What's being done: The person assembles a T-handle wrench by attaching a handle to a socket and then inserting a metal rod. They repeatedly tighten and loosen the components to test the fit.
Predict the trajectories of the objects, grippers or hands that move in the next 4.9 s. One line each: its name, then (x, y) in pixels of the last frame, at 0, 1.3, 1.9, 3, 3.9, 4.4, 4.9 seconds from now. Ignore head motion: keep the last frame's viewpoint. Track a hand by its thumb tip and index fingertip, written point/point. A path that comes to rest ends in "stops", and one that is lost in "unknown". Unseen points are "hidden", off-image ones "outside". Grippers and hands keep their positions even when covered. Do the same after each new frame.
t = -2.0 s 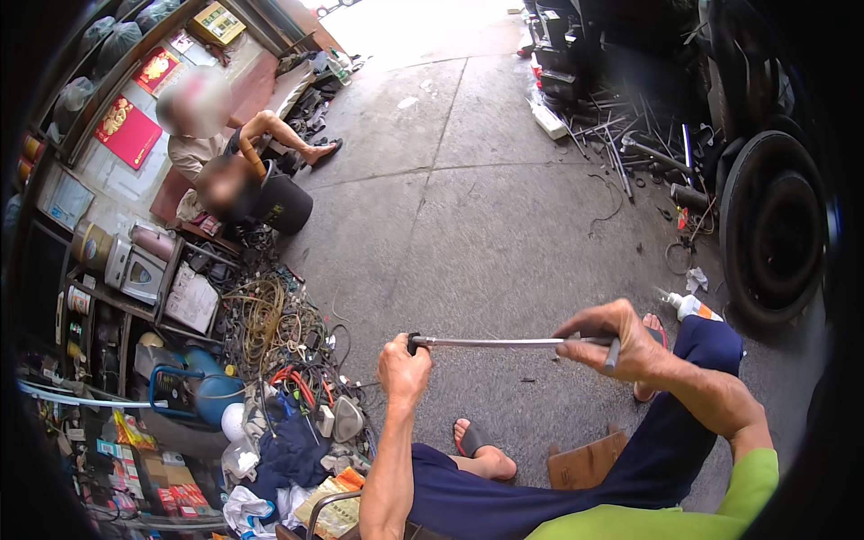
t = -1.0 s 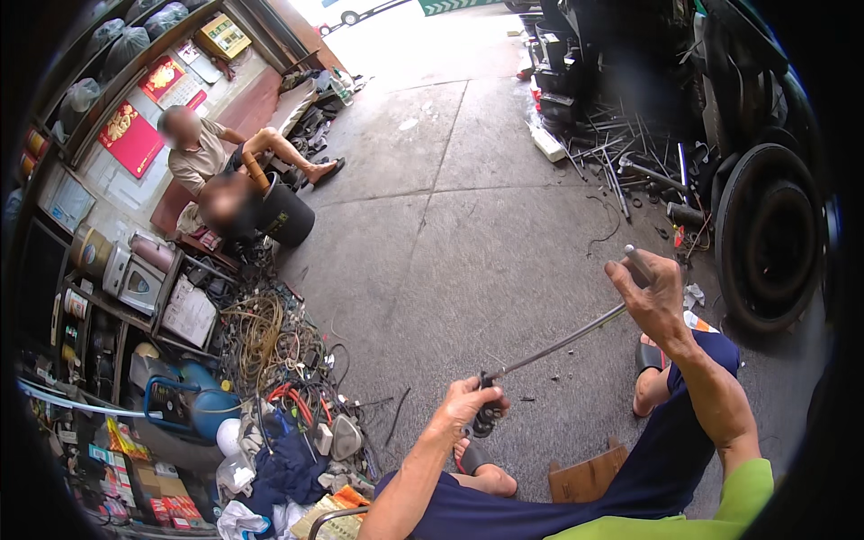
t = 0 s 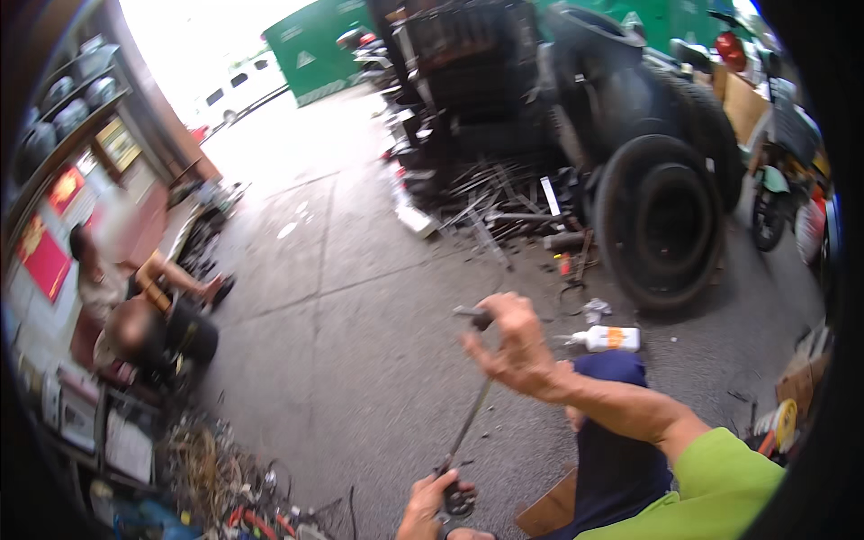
T-handle socket wrench: (474, 409) (477, 397) (442, 383) (447, 382) (437, 385) stops
black metal part with small spanner: (455, 494) (492, 499) (473, 479) (381, 465) (380, 463) (385, 464) (416, 472)
left hand: (454, 473)/(455, 476) (498, 474)/(502, 481) (466, 457)/(471, 454) (388, 452)/(391, 449) (388, 452)/(393, 451) (390, 447)/(398, 451) (401, 447)/(407, 448)
right hand: (468, 338)/(478, 320) (480, 315)/(486, 335) (463, 310)/(442, 299) (450, 339)/(472, 370) (456, 354)/(456, 359) (445, 341)/(465, 372) (443, 359)/(462, 373)

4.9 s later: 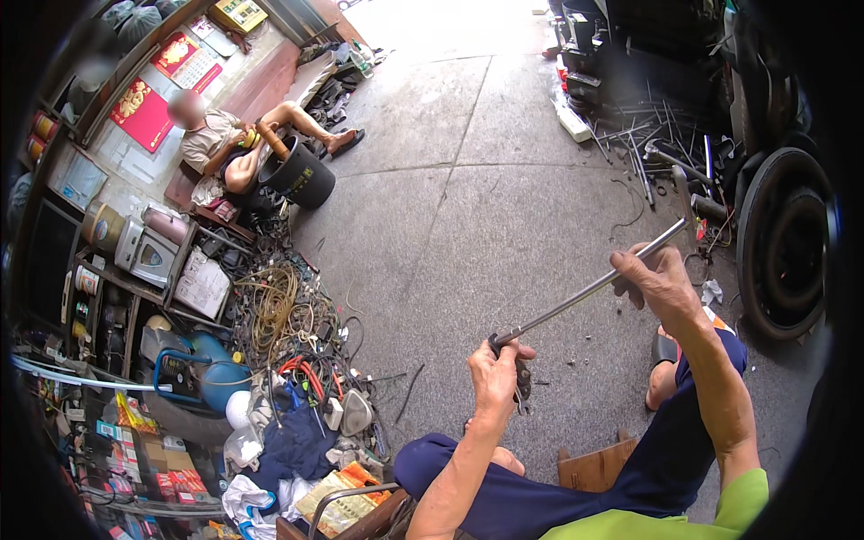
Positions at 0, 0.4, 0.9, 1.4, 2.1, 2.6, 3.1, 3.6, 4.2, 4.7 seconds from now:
T-handle socket wrench: (597, 286) (602, 286) (602, 275) (600, 270) (602, 284) (587, 278) (603, 274) (602, 273) (602, 275) (615, 306)
black metal part with small spanner: (516, 370) (527, 378) (521, 375) (513, 368) (491, 337) (480, 336) (511, 361) (504, 368) (516, 367) (554, 393)
left hand: (515, 337)/(518, 341) (527, 351)/(530, 351) (523, 343)/(526, 347) (513, 334)/(515, 336) (503, 330)/(508, 334) (493, 327)/(499, 330) (510, 331)/(515, 329) (502, 334)/(508, 337) (514, 333)/(517, 340) (561, 364)/(564, 369)
right hand: (616, 254)/(622, 280) (621, 250)/(625, 276) (620, 251)/(620, 262) (619, 258)/(604, 253) (628, 244)/(626, 269) (616, 262)/(601, 251) (611, 262)/(606, 257) (648, 227)/(630, 234) (655, 216)/(642, 243) (659, 217)/(660, 263)

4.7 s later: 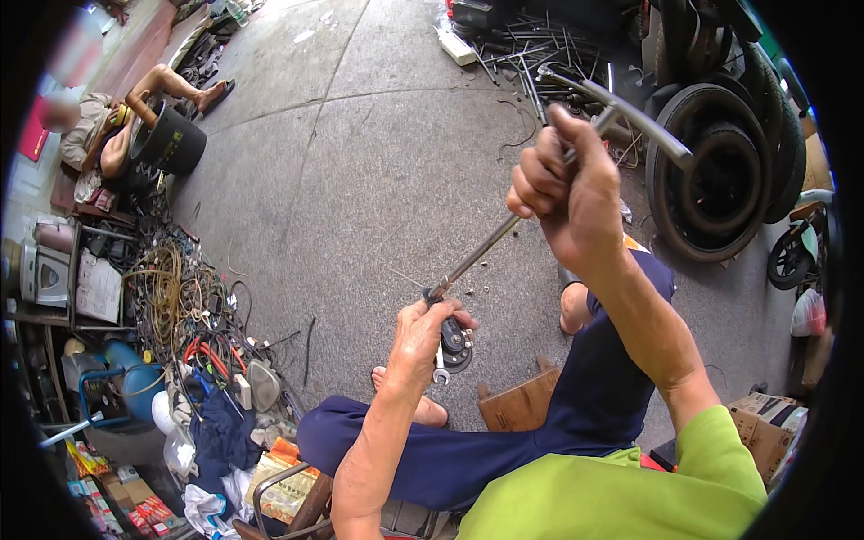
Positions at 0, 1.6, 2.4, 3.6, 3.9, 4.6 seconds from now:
T-handle socket wrench: (505, 227) (499, 193) (487, 198) (488, 195) (492, 193) (496, 202)
black metal part with small spanner: (451, 335) (433, 314) (374, 283) stops
left hand: (452, 301)/(457, 306) (425, 276)/(432, 284) (387, 271)/(390, 278) (386, 270)/(385, 276) (390, 271)/(389, 278) (391, 267)/(392, 273)
right hand: (557, 114)/(563, 171) (611, 86)/(545, 91) (512, 153)/(518, 193) (519, 147)/(526, 182) (518, 151)/(524, 180) (525, 154)/(501, 173)

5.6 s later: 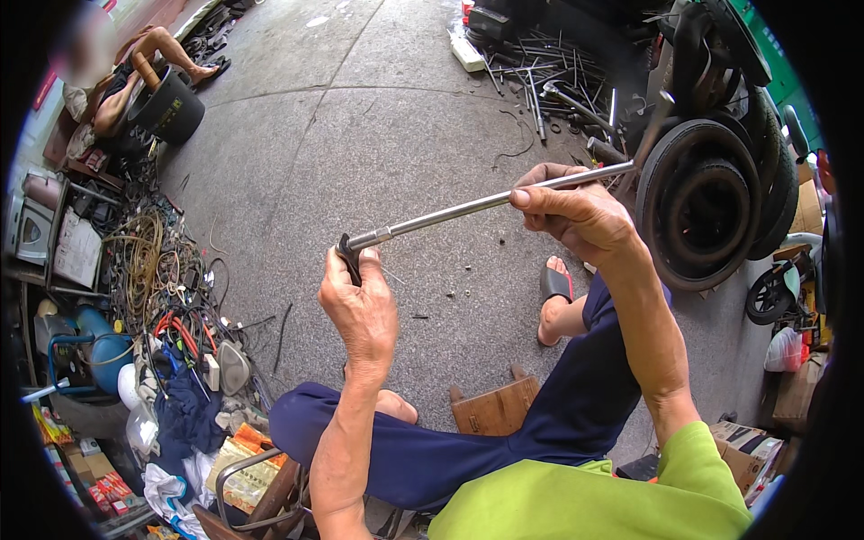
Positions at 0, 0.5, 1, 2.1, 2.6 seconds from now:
T-handle socket wrench: (494, 200) (507, 187) (489, 194) (488, 188) (477, 189)
black metal part with small spanner: (350, 259) (338, 262) (332, 273) (343, 266) (332, 267)
left hand: (366, 247)/(368, 256) (355, 252)/(359, 256) (350, 261)/(353, 269) (361, 253)/(361, 261) (352, 251)/(352, 261)
right hand: (519, 193)/(519, 192) (508, 150)/(518, 211) (490, 183)/(505, 212) (523, 144)/(515, 187) (520, 166)/(501, 184)

